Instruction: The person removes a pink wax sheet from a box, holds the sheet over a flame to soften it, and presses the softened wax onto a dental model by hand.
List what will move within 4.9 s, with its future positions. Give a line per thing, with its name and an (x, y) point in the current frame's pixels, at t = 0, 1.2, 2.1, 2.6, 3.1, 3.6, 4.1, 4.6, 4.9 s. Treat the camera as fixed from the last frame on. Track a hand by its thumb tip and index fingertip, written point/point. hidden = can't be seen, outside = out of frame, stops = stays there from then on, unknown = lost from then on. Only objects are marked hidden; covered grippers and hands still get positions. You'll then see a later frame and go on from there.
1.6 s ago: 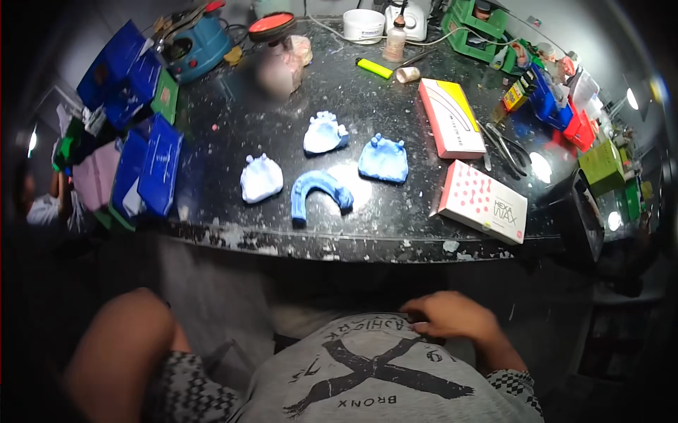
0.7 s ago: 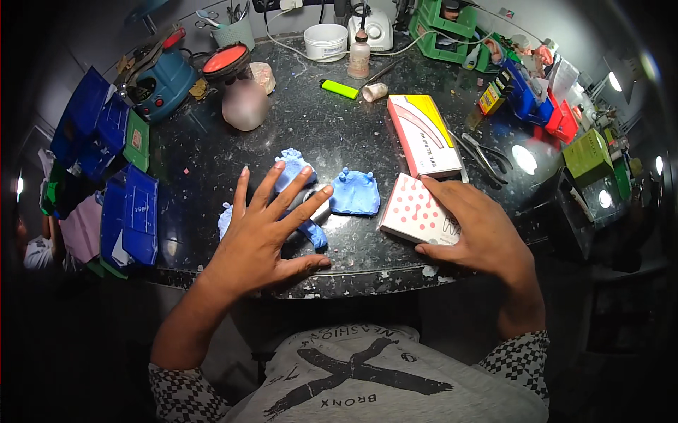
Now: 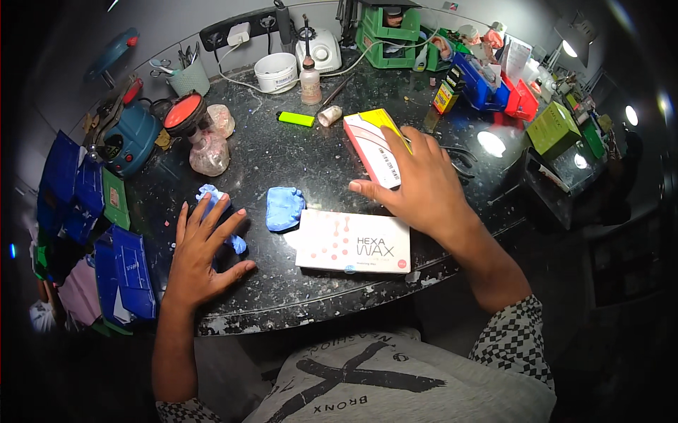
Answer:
white Hexa Wax box with pink dots: (353, 242) (330, 215) (332, 213) (322, 224) (322, 224) (316, 237) (319, 236) (319, 224) (333, 205)
yellow, white and pink box: (377, 148) (392, 92) stops
blue squarish dental model: (284, 208) (239, 209) stops
blue horseshoe-shaped dental model: (235, 242) (216, 242) stops
left hand: (249, 264)/(241, 215) (335, 223)/(318, 174) (333, 254)/(304, 175) (308, 300)/(231, 224) (318, 284)/(248, 227) (322, 282)/(243, 219) (320, 282)/(253, 224) (323, 280)/(274, 236) (318, 279)/(270, 239)
right hand: (362, 185)/(393, 129) (364, 228)/(370, 191) (373, 223)/(365, 199) (399, 198)/(386, 180) (385, 171)/(363, 149) (333, 253)/(288, 216) (339, 260)/(294, 214) (296, 259)/(271, 200) (298, 273)/(271, 236)

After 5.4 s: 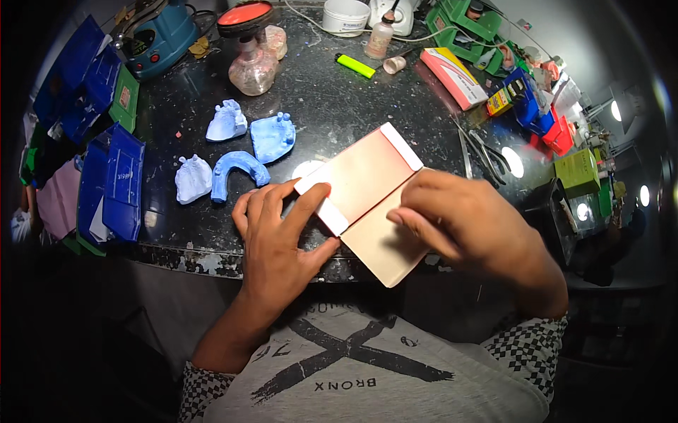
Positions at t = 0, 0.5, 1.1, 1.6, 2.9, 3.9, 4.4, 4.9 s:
white Hexa Wax box with pink dots: (362, 185) (359, 206) (355, 196) (356, 198) (359, 194) (451, 168) (491, 149) (491, 149)
pink wax sheet: (360, 178) (357, 190) (347, 181) (347, 182) (346, 182) (564, 170) (455, 130) (379, 123)
left hand: (325, 240)/(320, 182) (329, 237)/(300, 217) (326, 239)/(298, 217) (327, 237)/(298, 214) (326, 237)/(300, 210) (445, 220)/(417, 181) (401, 85)/(410, 97) (359, 105)/(366, 95)
right hand: (401, 225)/(408, 215) (381, 196)/(358, 168) (384, 198)/(359, 173) (385, 189)/(355, 167) (389, 193)/(364, 168) (563, 162)/(551, 124) (468, 114)/(431, 83) (381, 113)/(362, 82)

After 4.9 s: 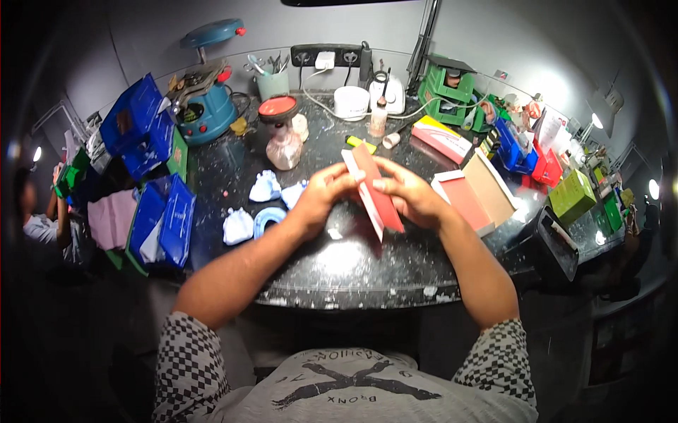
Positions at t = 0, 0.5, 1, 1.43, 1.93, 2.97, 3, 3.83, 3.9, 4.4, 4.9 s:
pink wax sheet: (375, 190) (372, 195) (352, 198) (353, 200) (330, 202) (470, 199) (465, 197) (480, 200) (480, 199) (483, 191) (350, 306)
white separator paper sheet: hidden hidden hidden (360, 185) (390, 166) hidden hidden hidden hidden hidden hidden
left hand: (359, 178)/(367, 169) (365, 189)/(365, 168) (354, 185)/(350, 170) (349, 186)/(349, 170) (312, 174)/(347, 162) (351, 209)/(359, 174) (347, 208)/(357, 178) (276, 325)/(261, 306) (279, 322)/(265, 303) (317, 346)/(316, 326) (333, 301)/(354, 277)
right hand: (375, 182)/(365, 159) (377, 197)/(364, 161) (359, 199)/(354, 173) (361, 196)/(356, 181) (410, 163)/(412, 152) (486, 194)/(486, 184) (482, 191)/(482, 182) (471, 209)/(478, 184) (472, 207)/(481, 183) (510, 152)/(460, 152) (430, 150)/(421, 138)

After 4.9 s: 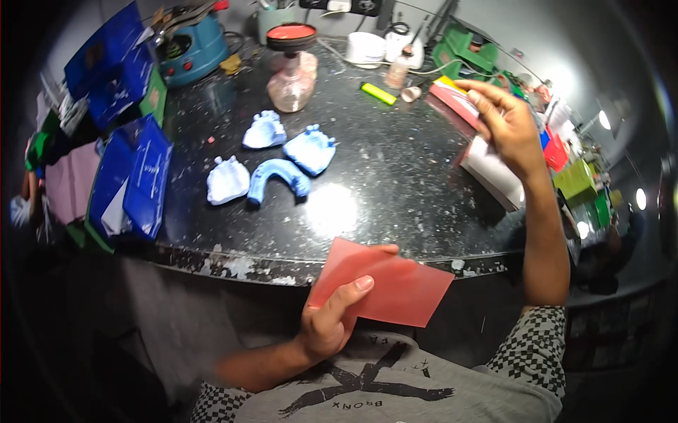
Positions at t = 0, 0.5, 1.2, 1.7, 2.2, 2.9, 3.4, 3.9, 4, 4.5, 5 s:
pale blue dental model with front teeth: (264, 130) (264, 130) (264, 130) (259, 130) (373, 164) (352, 123) (371, 139) (363, 139) (362, 139) (365, 132) (363, 133)
pink wax sheet: (381, 283) (318, 276) (463, 91) (449, 103) (468, 114) (404, 117) (391, 134) (387, 136) (387, 136) (382, 132) (385, 129)
left hand: (363, 279)/(381, 246) (297, 274)/(327, 246) (221, 140)/(211, 115) (248, 136)/(232, 126) (360, 174)/(372, 145) (346, 91)/(386, 109) (346, 101)/(385, 124) (379, 145)/(377, 137) (378, 145)/(376, 139) (379, 142)/(377, 135) (373, 143)/(368, 135)
right hand: (469, 103)/(456, 89) (382, 257)/(356, 202) (470, 103)/(459, 91) (476, 104)/(468, 91) (491, 104)/(475, 92) (444, 114)/(429, 105) (426, 126)/(414, 121) (423, 127)/(412, 122) (422, 127)/(412, 121) (420, 128)/(404, 126) (413, 141)/(447, 99)

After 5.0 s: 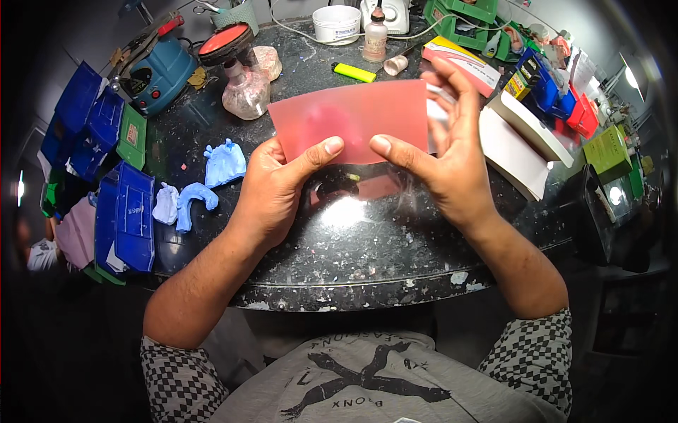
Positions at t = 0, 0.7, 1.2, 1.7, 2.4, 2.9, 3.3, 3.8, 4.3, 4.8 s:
pale blue dental model with front teeth: (331, 130) (344, 142) (353, 173) (353, 158) (340, 158) (342, 160) (357, 166) hidden hidden hidden
pink wax sheet: (351, 124) (368, 124) (386, 199) (384, 178) (351, 153) (363, 174) (367, 164) (372, 176) (371, 157) (377, 169)
left hand: (337, 145)/(338, 131) (346, 160)/(340, 134) (361, 208)/(350, 143) (351, 199)/(337, 131) (356, 174)/(356, 149) (359, 182)/(351, 130) (360, 173)/(370, 151) (366, 181)/(368, 164) (356, 171)/(363, 151) (360, 180)/(366, 155)
right hand: (383, 138)/(431, 69) (372, 161)/(364, 144) (395, 161)/(358, 121) (404, 182)/(373, 130) (389, 145)/(381, 106) (388, 174)/(384, 154) (380, 153)/(377, 141) (378, 162)/(382, 146) (388, 146)/(384, 129) (387, 156)/(382, 142)

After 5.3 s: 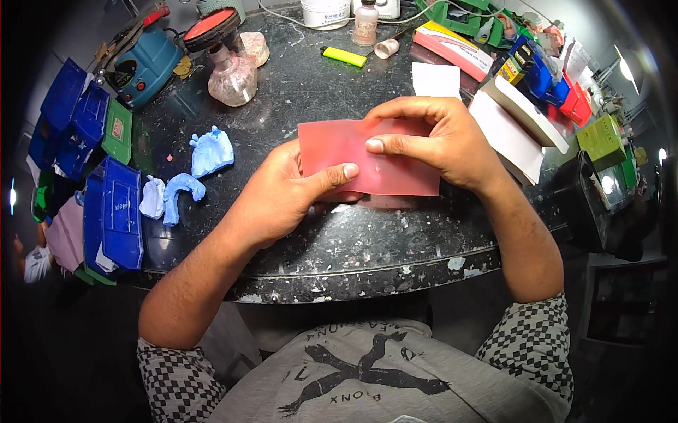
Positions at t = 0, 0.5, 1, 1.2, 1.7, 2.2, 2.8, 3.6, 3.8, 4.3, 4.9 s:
pink wax sheet: (369, 158) (344, 121) (341, 115) (339, 113) (344, 111) (362, 103) (355, 113) (346, 105) (341, 113) (357, 96) (375, 93)
left hand: (357, 166)/(357, 145) (329, 134)/(337, 127) (330, 130)/(334, 112) (329, 129)/(333, 110) (331, 130)/(337, 115) (338, 136)/(333, 104) (347, 153)/(348, 132) (325, 118)/(356, 125) (325, 125)/(354, 140) (309, 104)/(350, 129) (353, 150)/(351, 114)
right hand: (374, 145)/(371, 131) (363, 135)/(365, 132) (375, 115)/(370, 114) (379, 107)/(374, 107) (382, 105)/(376, 106) (371, 124)/(361, 118) (368, 128)/(360, 124) (370, 134)/(367, 124) (363, 132)/(355, 122) (379, 120)/(360, 121) (392, 114)/(362, 124)

